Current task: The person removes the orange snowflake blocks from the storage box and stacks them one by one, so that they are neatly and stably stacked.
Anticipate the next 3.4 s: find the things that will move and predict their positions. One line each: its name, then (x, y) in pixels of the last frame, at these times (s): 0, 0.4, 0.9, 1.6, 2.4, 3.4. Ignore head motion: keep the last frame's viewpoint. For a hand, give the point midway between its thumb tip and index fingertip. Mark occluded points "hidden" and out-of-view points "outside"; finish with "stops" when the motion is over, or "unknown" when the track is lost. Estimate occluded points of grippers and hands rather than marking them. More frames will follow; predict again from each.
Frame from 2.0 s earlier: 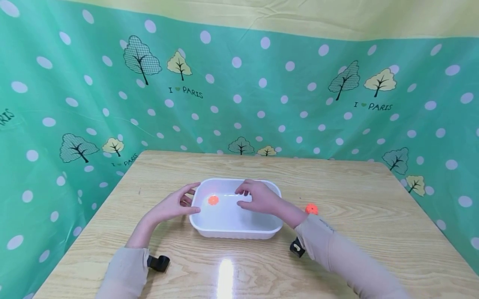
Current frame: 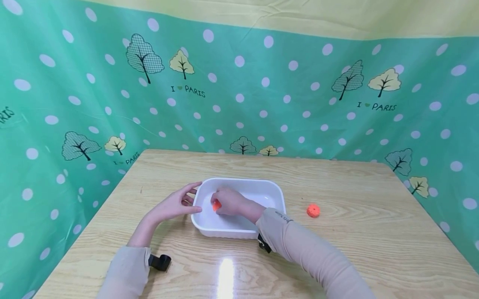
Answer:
orange snowflake block: (216, 205) (217, 208) (221, 206) (238, 201) (276, 197) (313, 205)
right hand: (211, 209) (213, 212) (216, 211) (232, 205) (268, 199) (308, 206)

